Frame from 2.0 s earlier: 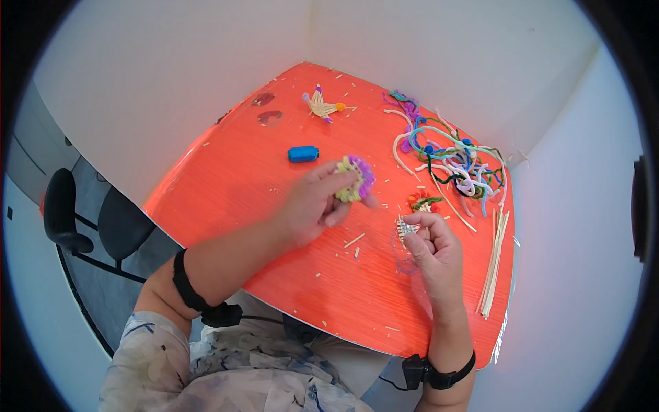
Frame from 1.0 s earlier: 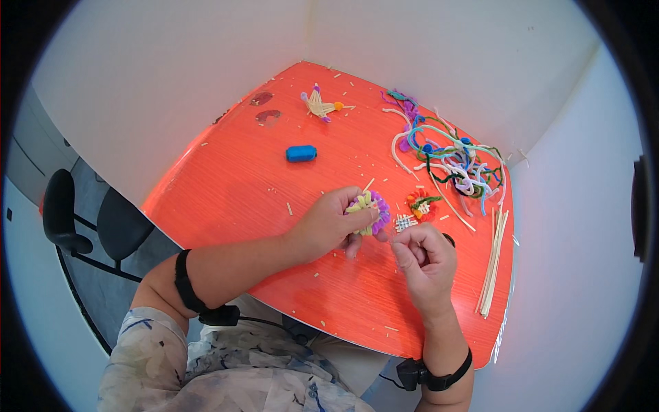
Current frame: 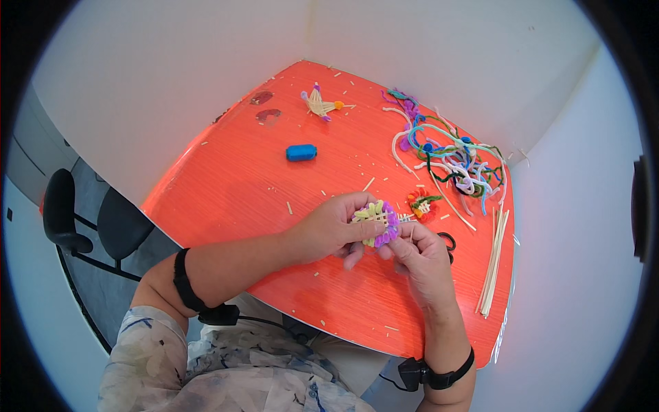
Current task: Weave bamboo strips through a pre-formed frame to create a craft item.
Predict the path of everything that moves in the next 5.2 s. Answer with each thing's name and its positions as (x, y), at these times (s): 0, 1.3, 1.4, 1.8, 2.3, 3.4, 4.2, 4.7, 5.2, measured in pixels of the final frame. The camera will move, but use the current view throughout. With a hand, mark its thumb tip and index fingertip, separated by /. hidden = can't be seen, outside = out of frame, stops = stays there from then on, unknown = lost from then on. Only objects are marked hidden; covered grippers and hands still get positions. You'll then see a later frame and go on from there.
woven disc with purple and yellow trim: (376, 224) (366, 199) (364, 198) (368, 205) (374, 223) (374, 219) (374, 225) (373, 226) (366, 214)
left hand: (383, 223)/(383, 224) (371, 201)/(373, 201) (371, 200)/(372, 199) (373, 206)/(375, 203) (379, 228)/(381, 223) (377, 222)/(384, 212) (385, 234)/(387, 227) (385, 245)/(384, 238) (380, 233)/(377, 229)
right hand: (394, 236)/(388, 234) (462, 218)/(455, 218) (476, 217)/(468, 216) (477, 216)/(472, 203) (390, 239)/(383, 237) (435, 226)/(423, 236) (449, 231)/(436, 240) (451, 235)/(437, 244) (439, 239)/(428, 247)

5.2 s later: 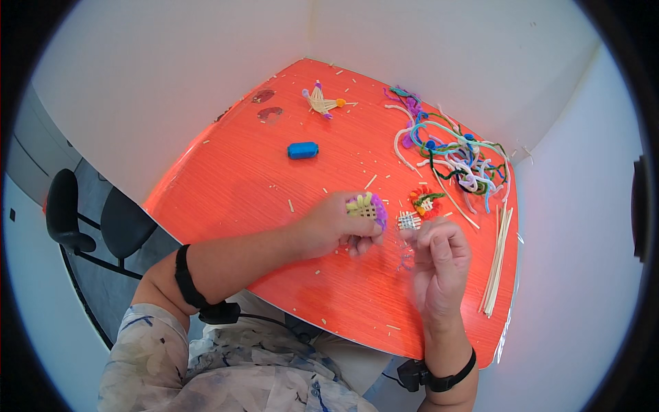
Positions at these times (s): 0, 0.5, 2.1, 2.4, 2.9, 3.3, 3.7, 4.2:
woven disc with purple and yellow trim: (367, 211) (360, 199) (377, 225) (376, 221) (370, 215) stops
left hand: (380, 231)/(378, 227) (372, 211)/(373, 213) (385, 241)/(388, 237) (390, 235)/(385, 237) (386, 227)/(380, 228) (384, 220)/(380, 225) (385, 227)/(392, 214) (384, 231)/(380, 227)
right hand: (440, 236)/(428, 244) (456, 214)/(435, 216) (418, 237)/(411, 250) (412, 235)/(405, 245) (390, 242)/(401, 223) (411, 237)/(414, 216) (418, 236)/(422, 216) (406, 237)/(415, 216)

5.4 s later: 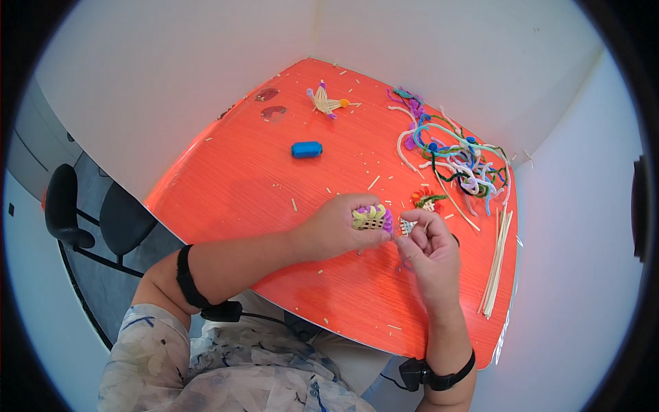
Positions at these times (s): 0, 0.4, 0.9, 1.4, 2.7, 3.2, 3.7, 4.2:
left hand: (388, 237)/(381, 231) (390, 233)/(384, 229) (383, 231)/(384, 226) (381, 236)/(384, 230) (374, 217)/(386, 218) (380, 218)/(385, 217) (381, 223)/(385, 216) (387, 231)/(385, 224)
right hand: (401, 240)/(409, 217) (398, 241)/(404, 237) (414, 229)/(417, 229) (414, 232)/(420, 233) (398, 239)/(406, 235) (412, 230)/(414, 228) (413, 235)/(414, 226) (407, 238)/(410, 233)

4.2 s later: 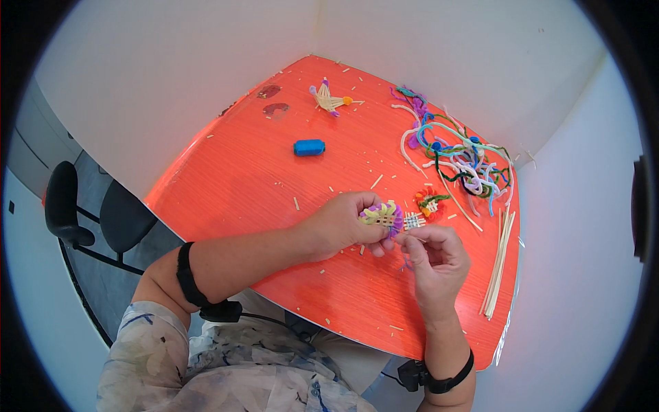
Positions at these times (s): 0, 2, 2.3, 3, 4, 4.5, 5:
short thin bamboo strip: (411, 238) (395, 236) (394, 236) (394, 236) hidden hidden (450, 237)
right hand: (410, 238)/(413, 233) (401, 247)/(403, 244) unknown

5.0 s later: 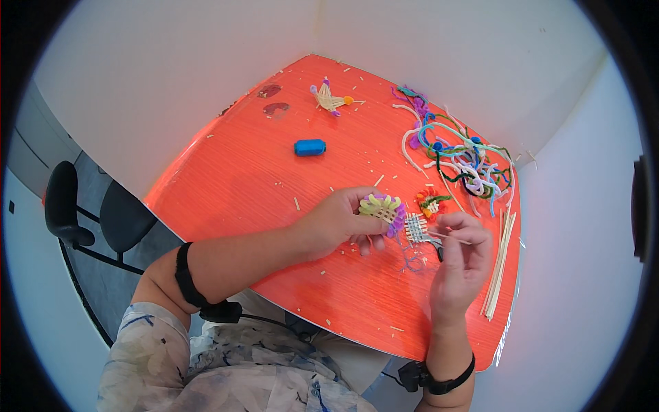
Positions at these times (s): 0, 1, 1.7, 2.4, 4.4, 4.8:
woven disc with purple and yellow trim: (383, 213) (389, 234) (386, 225) (378, 214) (350, 171) (360, 185)
small woven bamboo lattice: (416, 228) (416, 228) (416, 228) (416, 228) (421, 222) (468, 207)
left hand: (388, 225)/(390, 216) (391, 245)/(391, 227) (388, 236)/(389, 223) (385, 222)/(385, 216) (348, 175)/(353, 187) (355, 190)/(360, 197)
right hand: (437, 239)/(448, 233) (404, 244)/(398, 233) (418, 235)/(411, 227) (456, 223)/(452, 219) (430, 225)/(430, 234) (473, 218)/(469, 225)

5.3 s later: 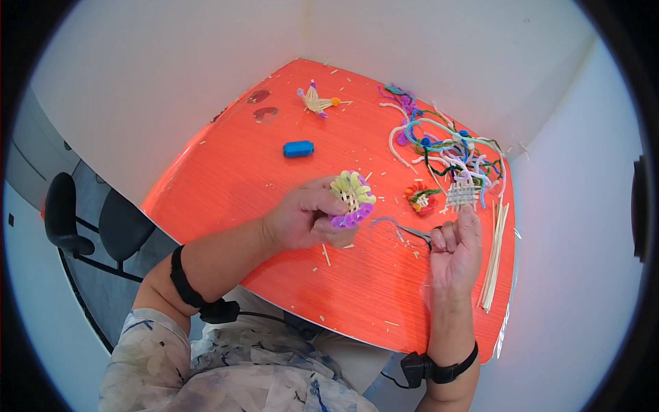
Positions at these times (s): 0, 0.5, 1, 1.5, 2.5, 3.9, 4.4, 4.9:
woven disc with purple and yellow trim: (351, 199) (318, 151) (288, 130) (255, 112) (228, 103) (229, 118) (236, 115) (244, 120)
small woven bamboo lattice: (462, 195) (458, 206) (486, 201) (491, 202) (508, 207) (528, 257) (544, 304) (549, 278)
left hand: (343, 206)/(353, 203) (317, 154)/(309, 172) (288, 132)/(282, 159) (254, 118)/(263, 116) (228, 100)/(240, 93) (229, 117)/(238, 115) (239, 113)/(238, 115) (240, 115)/(247, 116)
right hand: (470, 210)/(465, 211) (469, 211)/(468, 220) (491, 211)/(486, 221) (496, 213)/(492, 218) (510, 217)/(506, 219) (536, 263)/(531, 266) (549, 291)/(540, 293) (553, 285)/(547, 289)

